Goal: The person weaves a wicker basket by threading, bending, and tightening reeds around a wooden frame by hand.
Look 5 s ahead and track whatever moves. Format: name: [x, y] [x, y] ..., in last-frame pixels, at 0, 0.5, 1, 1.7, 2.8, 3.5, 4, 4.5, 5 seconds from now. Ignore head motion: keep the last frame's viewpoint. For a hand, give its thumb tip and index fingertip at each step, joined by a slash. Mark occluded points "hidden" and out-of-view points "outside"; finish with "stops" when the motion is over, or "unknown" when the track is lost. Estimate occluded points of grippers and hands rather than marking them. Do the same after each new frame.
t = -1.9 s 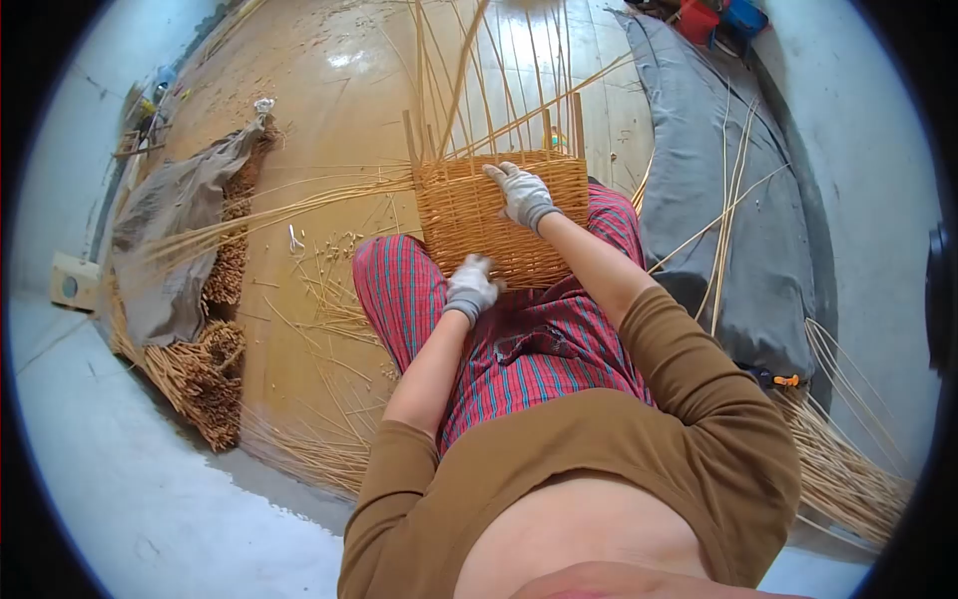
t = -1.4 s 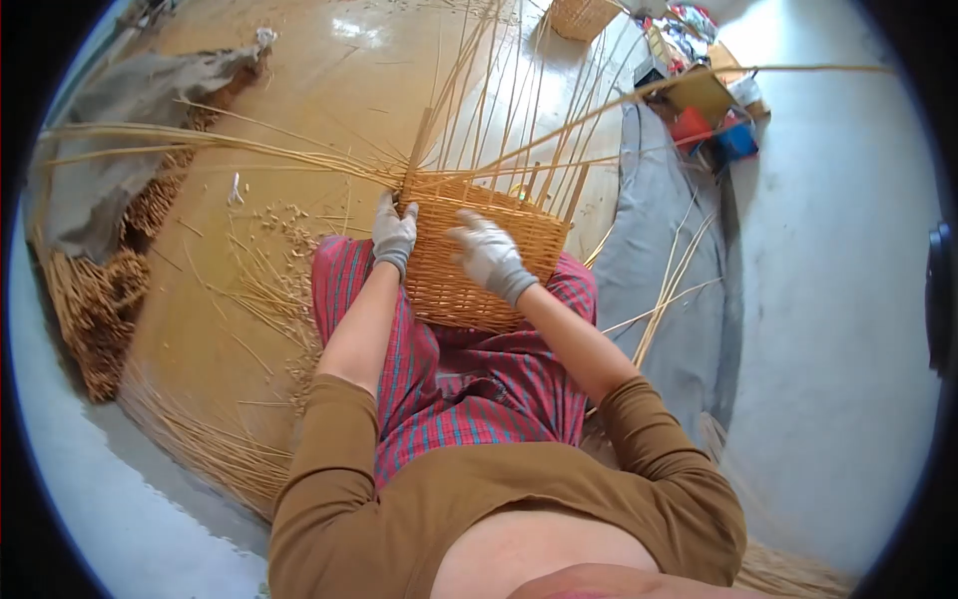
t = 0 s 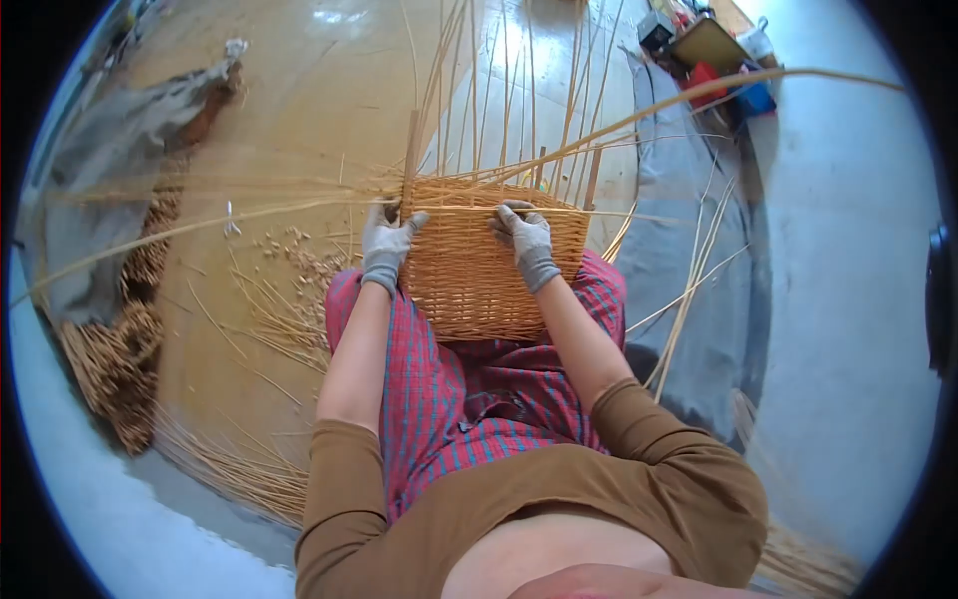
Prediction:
wicker basket: [488, 258] [485, 260] [480, 254] [485, 259] [505, 282] [509, 283] [495, 280] stops
left hand: [422, 211]/[398, 191] [435, 197]/[412, 199] [425, 187]/[397, 180] [414, 192]/[396, 201] [479, 253]/[473, 246] [518, 254]/[504, 238] [540, 262]/[526, 252] [496, 300]/[499, 267] [425, 303]/[397, 295]
right hand: [505, 204]/[507, 198] [437, 133]/[439, 108] [428, 122]/[436, 109] [433, 210]/[437, 211] [570, 273]/[573, 261] [612, 274]/[610, 271] [610, 273]/[618, 260] [512, 276]/[534, 274] [506, 317]/[509, 301]

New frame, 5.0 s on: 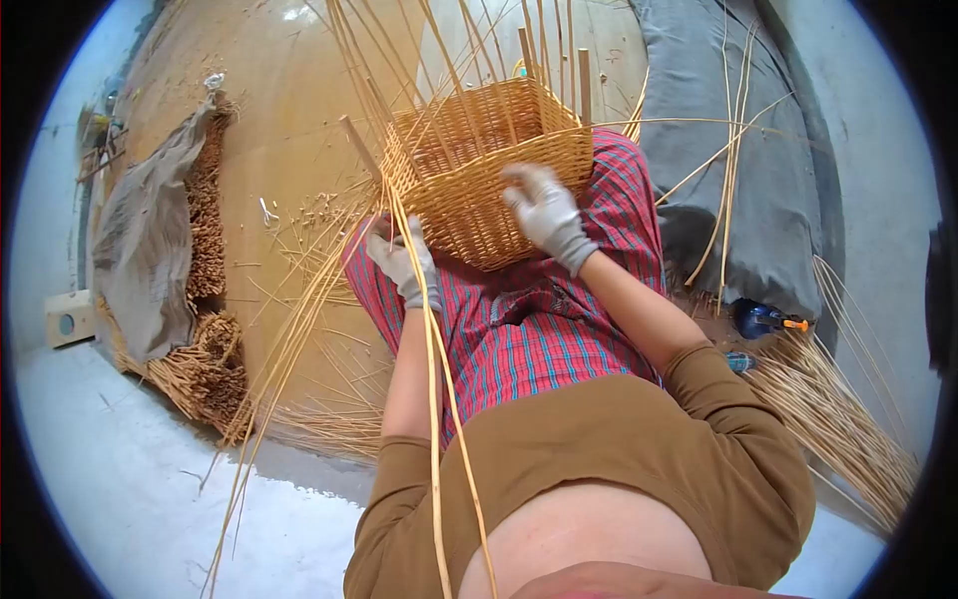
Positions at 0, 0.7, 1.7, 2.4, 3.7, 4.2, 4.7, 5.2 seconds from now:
left hand: [422, 209]/[395, 210] [367, 231]/[379, 230] [430, 160]/[433, 156] [446, 148]/[446, 161] [537, 156]/[558, 123] [388, 227]/[382, 223] [415, 194]/[386, 154] [403, 172]/[384, 168]
right hand: [499, 197]/[498, 181] [438, 162]/[417, 151] [436, 95]/[420, 63] [515, 134]/[509, 135] [622, 106]/[627, 83] [439, 229]/[425, 218] [495, 155]/[493, 150] [487, 153]/[473, 130]

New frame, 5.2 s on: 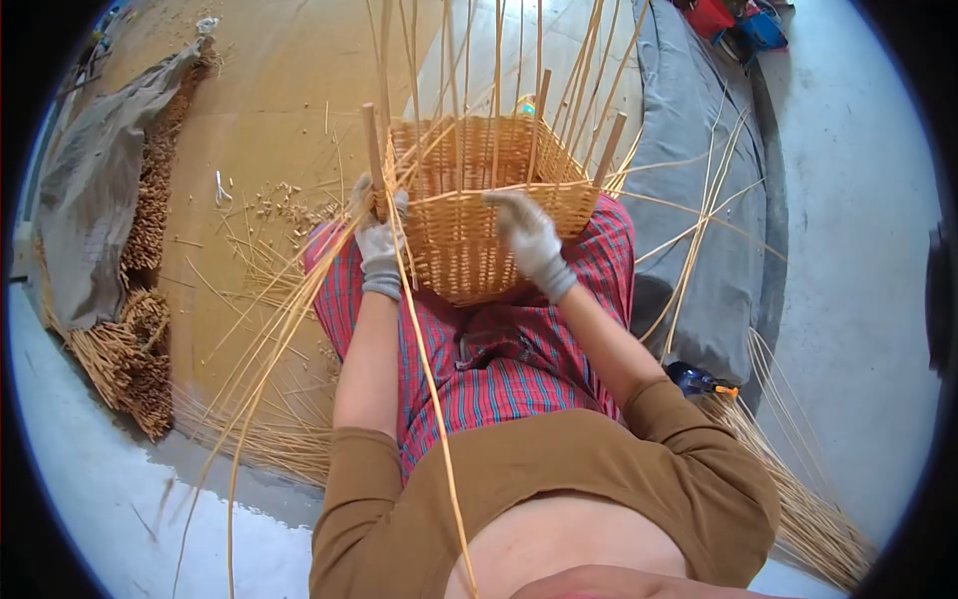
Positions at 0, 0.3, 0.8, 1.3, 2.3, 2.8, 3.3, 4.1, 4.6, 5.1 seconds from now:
wicker basket: [486, 207] [489, 207] [486, 206] [490, 207] [497, 204] [482, 205] [488, 207] [496, 210] [502, 202] [510, 202]
left hand: [401, 194]/[379, 183] [397, 197]/[387, 194] [410, 195]/[383, 182] [459, 236]/[471, 184] [476, 246]/[467, 211] [374, 251]/[365, 213] [379, 251]/[372, 218] [481, 172]/[474, 155] [549, 201]/[569, 166] [591, 207]/[583, 159]
right hand: [498, 200]/[491, 171] [401, 166]/[430, 110] [487, 215]/[491, 200] [496, 120]/[507, 85] [481, 191]/[479, 171] [388, 126]/[403, 119] [496, 182]/[484, 177] [546, 181]/[551, 159] [615, 159]/[637, 132] [641, 207]/[641, 185]

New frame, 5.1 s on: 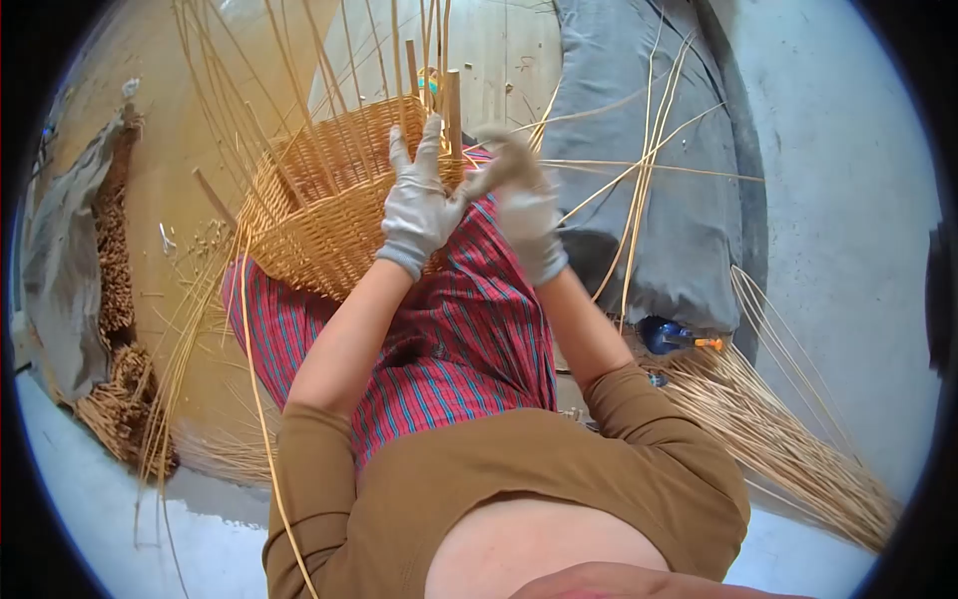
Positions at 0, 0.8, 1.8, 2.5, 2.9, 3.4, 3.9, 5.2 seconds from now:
wicker basket: [352, 198] [357, 202] [330, 220] [348, 215] stops
left hand: [450, 175]/[425, 125] [401, 104]/[410, 104] [243, 300]/[238, 280] [280, 238]/[261, 225] [283, 268]/[274, 262] [327, 202]/[329, 216] [351, 196]/[356, 197] [388, 171]/[393, 169]
right hand: [496, 160]/[489, 134] [435, 163]/[455, 152] [253, 362]/[236, 344] [230, 173]/[223, 133] [438, 205]/[436, 196] [334, 123]/[340, 78] [371, 205]/[395, 189] [425, 215]/[419, 219]

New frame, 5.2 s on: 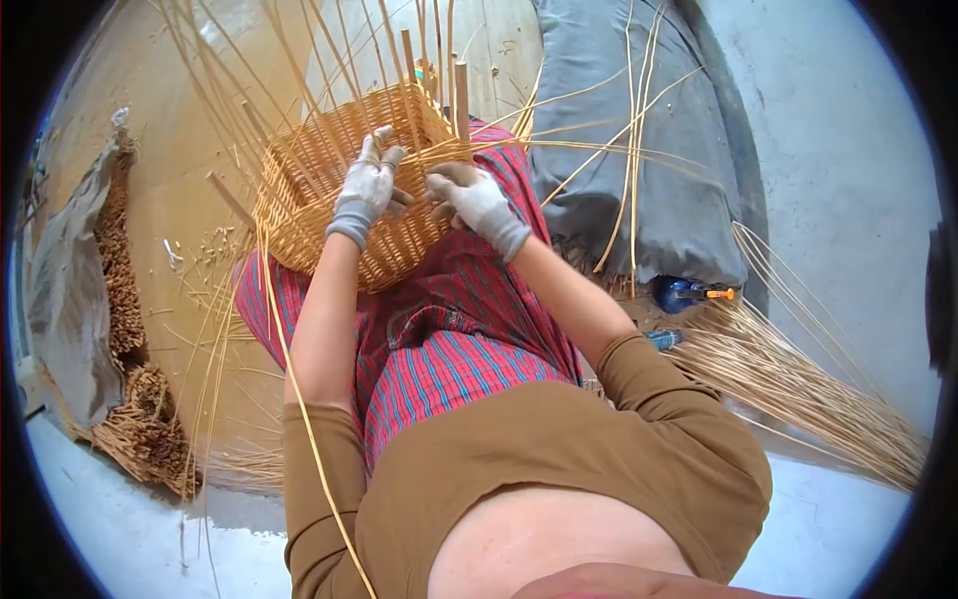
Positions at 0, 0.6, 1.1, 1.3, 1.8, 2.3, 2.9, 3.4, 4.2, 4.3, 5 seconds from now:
left hand: [395, 142]/[398, 143] [396, 165]/[376, 135] [252, 258]/[251, 247] [277, 267]/[269, 257] [305, 191]/[307, 178] [341, 178]/[324, 162] [429, 180]/[440, 132] [284, 239]/[278, 242] [279, 254]/[277, 253] [291, 252]/[291, 249] [302, 250]/[297, 250]
right hand: [434, 181]/[429, 186] [435, 164]/[439, 123] [277, 332]/[264, 327] [322, 274]/[318, 272] [276, 141]/[246, 114] [397, 143]/[390, 133] [462, 76]/[462, 63] [434, 167]/[428, 147] [371, 216]/[360, 208] [486, 114]/[482, 104] outside

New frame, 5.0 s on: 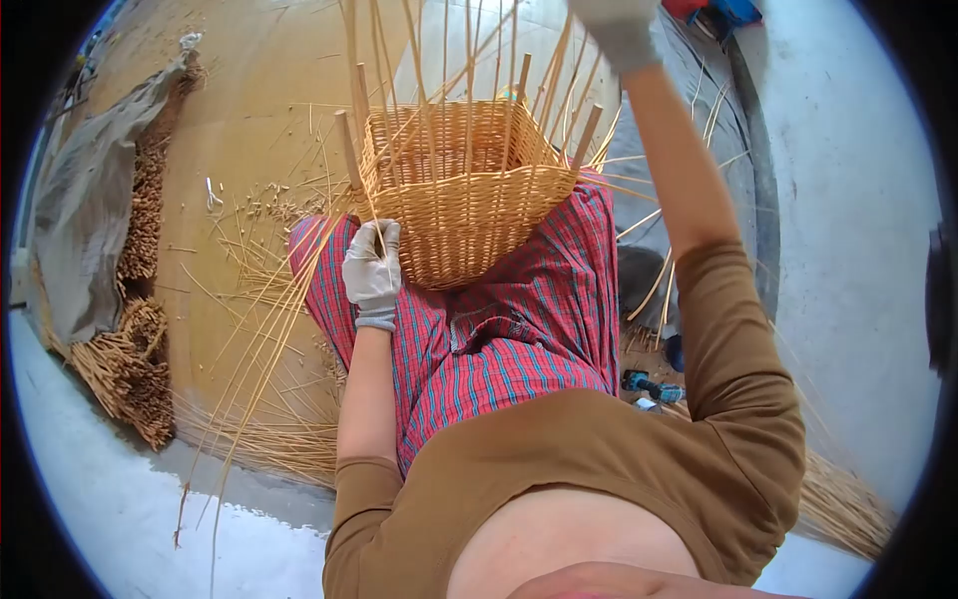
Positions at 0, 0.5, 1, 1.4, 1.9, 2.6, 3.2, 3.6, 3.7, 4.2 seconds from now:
wicker basket: [461, 189] [448, 191] [442, 177] [437, 188] [451, 188] [464, 184] [459, 182] [462, 191] [458, 188] [447, 184]
left hand: [394, 228]/[387, 227] [392, 229]/[380, 211] [388, 232]/[369, 198] [415, 228]/[415, 170] [419, 224]/[423, 176] [533, 196]/[558, 159] [525, 190]/[551, 163] [346, 219]/[337, 216] [354, 242]/[346, 232] [377, 215]/[364, 172]
right hand: outside [397, 71]/[405, 57] [428, 276]/[415, 284] [491, 140]/[494, 137] [525, 149]/[542, 119] [572, 126]/[572, 108] [632, 174]/[645, 154] [458, 240]/[440, 224] [346, 296]/[322, 268] [446, 218]/[432, 214]

